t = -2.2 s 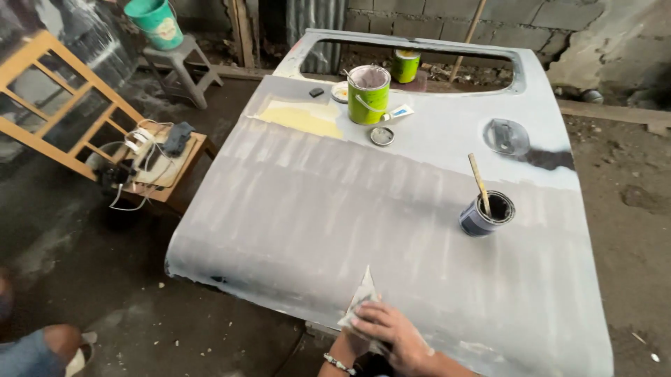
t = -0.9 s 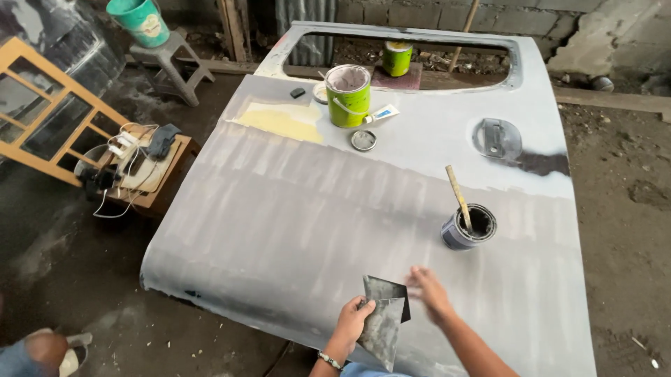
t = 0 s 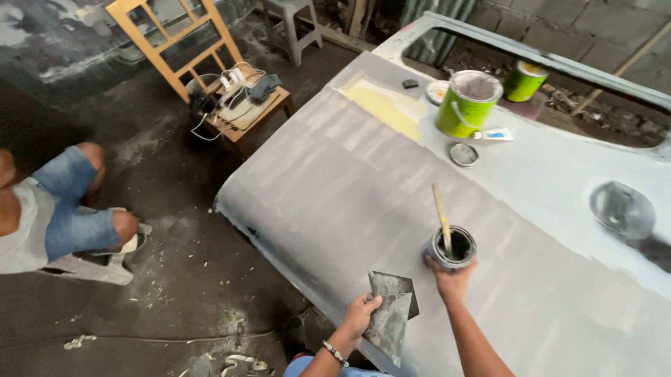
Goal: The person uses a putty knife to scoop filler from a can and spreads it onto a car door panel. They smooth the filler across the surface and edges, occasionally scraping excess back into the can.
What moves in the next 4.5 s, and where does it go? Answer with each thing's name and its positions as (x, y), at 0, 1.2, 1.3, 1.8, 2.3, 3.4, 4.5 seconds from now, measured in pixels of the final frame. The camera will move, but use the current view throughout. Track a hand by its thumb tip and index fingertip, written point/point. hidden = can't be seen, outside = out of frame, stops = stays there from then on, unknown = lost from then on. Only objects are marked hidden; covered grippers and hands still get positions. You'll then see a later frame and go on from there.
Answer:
small dark blue filler can: (450, 249) (346, 179) stops
wooden stir stick: (442, 218) (359, 150) stops
mottled gray metal putty knife: (392, 287) (317, 202) (319, 206) (316, 206) (315, 206) (319, 215) (329, 214)
dark metal putty knife: (388, 327) (310, 227) (312, 231) (311, 229) (311, 229) (309, 238) (317, 233)
left hand: (379, 297)/(383, 301) (289, 201)/(287, 178) (289, 196)/(286, 173) (292, 185)/(287, 160) (301, 164)/(296, 142) (234, 236)/(247, 217) (311, 131)/(307, 111)
right hand: (429, 257)/(465, 248) (319, 215)/(323, 215) (320, 220)/(325, 219) (318, 217)/(322, 220) (318, 217)/(324, 219) (319, 229)/(321, 228) (330, 226)/(328, 233)

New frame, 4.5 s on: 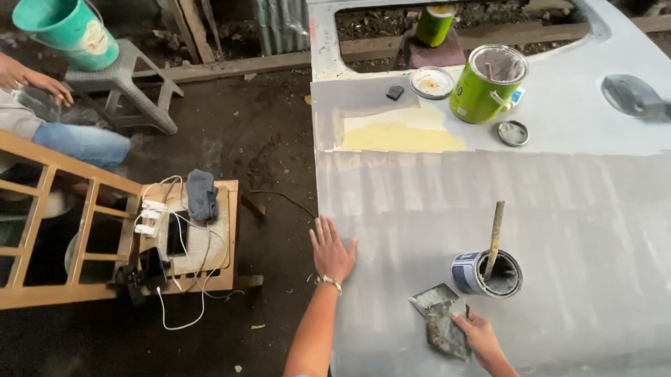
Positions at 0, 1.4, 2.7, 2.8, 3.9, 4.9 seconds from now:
mottled gray metal putty knife: (432, 299) (404, 304) (390, 321) (401, 319) (399, 296) (403, 317)
dark metal putty knife: (447, 332) (424, 335) (411, 350) (417, 345) (407, 336) (414, 320)
left hand: (354, 238)/(326, 217) (395, 307)/(414, 316) (397, 297)/(387, 287) (404, 299)/(392, 286) (397, 291)/(407, 292) (407, 316)/(411, 301)
right hand: (454, 315)/(451, 320) (435, 307)/(425, 314) (416, 348)/(406, 327) (416, 343)/(404, 320) (409, 341)/(404, 312) (416, 330)/(414, 309)

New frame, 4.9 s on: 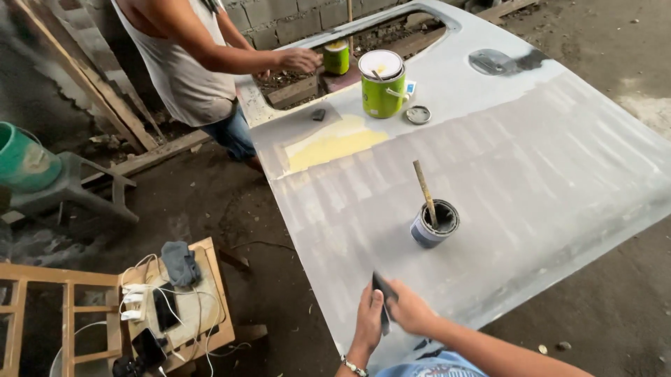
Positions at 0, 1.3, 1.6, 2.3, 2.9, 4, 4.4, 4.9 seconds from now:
wooden stir stick: (425, 193) (425, 193) (425, 193) (425, 193) (425, 193) (475, 208) stops
mottled gray metal putty knife: (375, 293) (376, 286) (375, 294) (348, 278) (383, 290) (449, 269) (436, 269) (414, 263)
dark metal putty knife: (386, 293) (387, 291) (390, 305) (403, 286) (437, 210) (487, 241) (492, 243) (498, 237)
left hand: (376, 290)/(379, 280) (376, 283)/(382, 275) (367, 271)/(360, 261) (331, 269)/(345, 262) (375, 274)/(385, 278) (445, 256)/(435, 256) (425, 256)/(418, 258) (402, 257)/(391, 250)
right hand: (390, 300)/(383, 285) (394, 292)/(381, 276) (388, 301)/(376, 289) (397, 292)/(379, 277) (432, 188)/(430, 190) (480, 205)/(481, 206) (488, 206)/(486, 209) (496, 206)/(493, 210)

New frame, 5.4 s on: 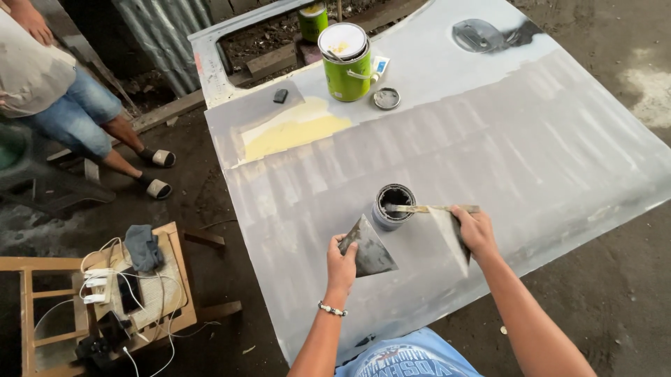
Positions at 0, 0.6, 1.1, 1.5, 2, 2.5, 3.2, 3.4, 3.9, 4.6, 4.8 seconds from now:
wooden stir stick: (432, 208) (447, 208) (455, 206) (430, 233) (432, 241) (440, 245) (428, 239) (443, 229) (420, 212) stops
mottled gray metal putty knife: (368, 250) (368, 230) (381, 214) (380, 206) (384, 206) (382, 208) (380, 211) (379, 212) (375, 206) (381, 202) (356, 232)
dark metal putty knife: (453, 237) (477, 241) (492, 251) (459, 301) (458, 309) (452, 312) (467, 317) (474, 308) (433, 252) (388, 262) (386, 216)
left hand: (355, 243)/(351, 238) (344, 218)/(356, 216) (355, 202)/(365, 199) (356, 194)/(369, 192) (359, 194)/(370, 193) (358, 196)/(369, 194) (356, 198)/(367, 198) (354, 198)/(364, 198) (351, 191)/(362, 192) (363, 180)/(372, 183) (340, 211)/(350, 212)
right hand: (452, 208)/(448, 216) (480, 212)/(472, 232) (492, 212)/(483, 227) (454, 266)/(446, 242) (447, 278)/(434, 251) (452, 270)/(446, 243) (462, 288)/(439, 253) (468, 264)/(456, 235) (429, 223)/(422, 212) (403, 245)/(391, 244) (397, 208)/(379, 204)

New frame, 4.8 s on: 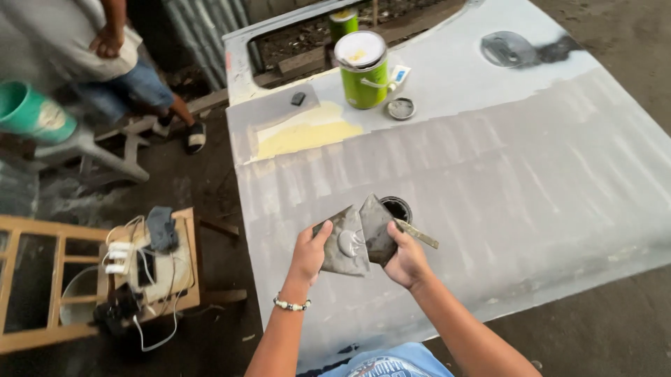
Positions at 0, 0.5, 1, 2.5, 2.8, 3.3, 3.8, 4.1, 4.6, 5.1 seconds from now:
mottled gray metal putty knife: (344, 244) (298, 251) (252, 305) (192, 295) (203, 325) (224, 279) (233, 258) (236, 244) (235, 240) (233, 247)
dark metal putty knife: (377, 230) (335, 316) (304, 298) (282, 314) (273, 310) (267, 241) (235, 169) (235, 166) (235, 167) (241, 173)
left hand: (329, 222)/(340, 224) (269, 246)/(281, 241) (251, 303)/(252, 282) (169, 307)/(194, 299) (200, 329)/(199, 309) (225, 288)/(226, 274) (213, 257)/(232, 254) (218, 242)/(236, 240) (216, 239)/(234, 235) (214, 247)/(232, 243)
right hand: (390, 224)/(372, 218) (345, 306)/(332, 305) (304, 295)/(303, 278) (293, 303)/(289, 290) (275, 305)/(274, 288) (272, 236)/(272, 228) (239, 172)/(234, 167) (243, 167)/(239, 167) (244, 169)/(239, 168) (249, 176)/(242, 174)

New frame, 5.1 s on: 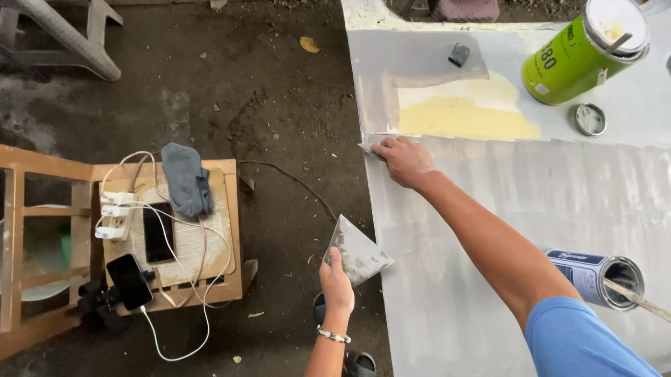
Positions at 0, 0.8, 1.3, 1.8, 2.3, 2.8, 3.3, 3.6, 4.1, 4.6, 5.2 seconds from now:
mottled gray metal putty knife: (356, 252) (370, 288) (377, 324) (378, 361) outside outside outside outside outside outside outside
dark metal putty knife: (375, 148) (386, 206) (396, 250) (402, 295) (411, 338) outside outside outside outside outside outside
left hand: (331, 249)/(345, 242) (344, 286)/(357, 274) (351, 322)/(363, 309) (350, 363)/(365, 350) outside outside outside outside outside outside outside
right hand: (391, 158)/(374, 149) (407, 215)/(388, 204) (414, 260)/(396, 248) (421, 307)/(403, 293) (431, 351)/(412, 336) outside outside outside outside outside outside

